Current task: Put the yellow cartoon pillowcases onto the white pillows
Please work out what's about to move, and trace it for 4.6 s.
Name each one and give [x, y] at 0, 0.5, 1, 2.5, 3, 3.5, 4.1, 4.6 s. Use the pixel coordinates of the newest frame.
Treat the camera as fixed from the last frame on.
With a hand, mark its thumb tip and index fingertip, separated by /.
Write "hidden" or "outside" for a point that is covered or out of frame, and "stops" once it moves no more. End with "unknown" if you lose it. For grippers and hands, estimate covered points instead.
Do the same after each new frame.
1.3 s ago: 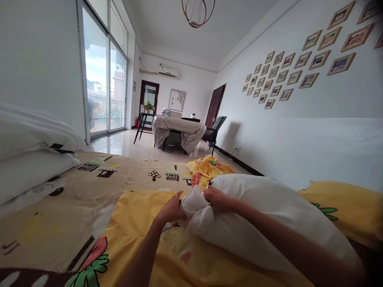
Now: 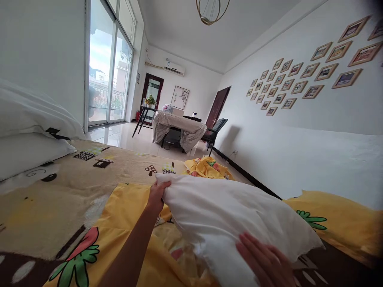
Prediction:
white pillow with dark trim: [236, 219] [241, 208] [233, 204] [247, 206] [247, 210] [244, 209] [239, 216] [244, 216]
left hand: [172, 183]/[169, 179] [184, 188]/[183, 185] [184, 187]/[181, 187] [200, 192]/[204, 201] [202, 205]/[209, 199] [193, 193]/[192, 197] [179, 196]/[183, 197] [201, 202]/[197, 206]
right hand: outside/[236, 251] [193, 185]/[195, 194] [182, 185]/[183, 192] [233, 165]/[231, 172] [226, 168]/[223, 176] [224, 170]/[220, 177] [216, 178]/[217, 187] [214, 180]/[214, 187]

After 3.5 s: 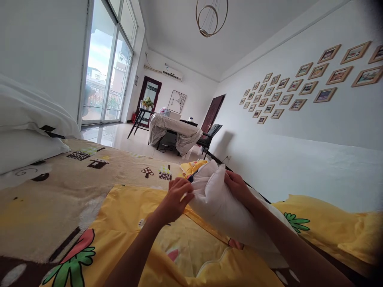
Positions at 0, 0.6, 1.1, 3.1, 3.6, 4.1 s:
white pillow with dark trim: [239, 209] [235, 216] [239, 216] hidden [271, 203] [240, 231]
left hand: [192, 194]/[191, 197] [179, 197]/[182, 197] [199, 202]/[196, 206] [178, 188]/[173, 197] [169, 220]/[172, 212] unknown
right hand: [221, 173]/[217, 179] [213, 180]/[214, 188] [211, 182]/[211, 189] unknown

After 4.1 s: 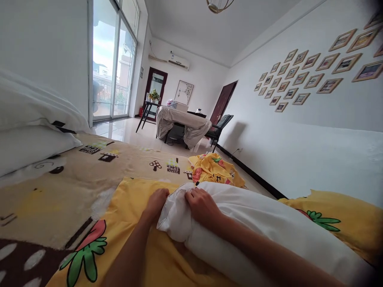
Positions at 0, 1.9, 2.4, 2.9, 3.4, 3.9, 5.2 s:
white pillow with dark trim: [257, 231] [273, 241] [271, 245] [289, 262] [326, 285] outside outside
yellow cartoon pillowcase: hidden [164, 256] [147, 237] [161, 286] outside outside outside
right hand: [190, 201]/[186, 202] [186, 214]/[179, 212] [186, 205]/[184, 207] [190, 209]/[185, 208] [223, 276]/[208, 236] [215, 267]/[203, 259] outside/[266, 266]

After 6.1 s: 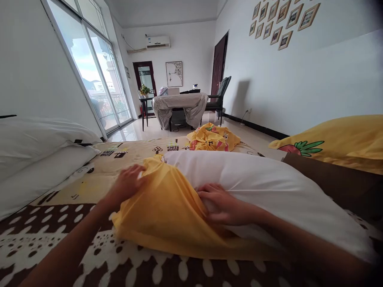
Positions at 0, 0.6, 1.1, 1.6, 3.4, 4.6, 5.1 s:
white pillow with dark trim: [254, 195] [223, 182] [202, 155] [170, 154] [163, 153] stops
yellow cartoon pillowcase: [174, 215] [171, 209] [172, 165] [170, 175] [171, 176] [165, 176] [169, 175]
left hand: [147, 178]/[147, 174] [154, 184]/[153, 185] [149, 146]/[149, 149] [149, 168]/[148, 173] unknown
right hand: [208, 216]/[194, 202] [200, 224]/[193, 217] [190, 180]/[192, 183] [176, 162]/[177, 161] [160, 175]/[162, 179] [143, 158]/[150, 159] [151, 157]/[157, 159]

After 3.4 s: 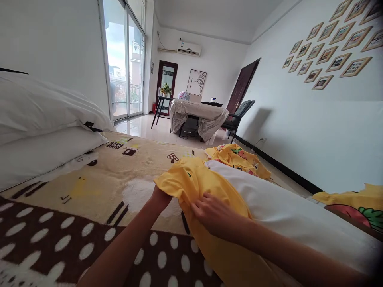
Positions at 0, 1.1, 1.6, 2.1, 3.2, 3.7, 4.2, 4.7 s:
yellow cartoon pillowcase: [215, 219] [217, 223] [219, 221] [216, 218] [209, 220] [203, 211] [209, 217] [207, 218]
right hand: [198, 211]/[198, 216] [179, 179]/[186, 182] [189, 180]/[196, 185] [185, 180]/[192, 182] [180, 179]/[179, 180] [200, 209]/[197, 211] [215, 206]/[216, 212] [174, 175]/[178, 178]

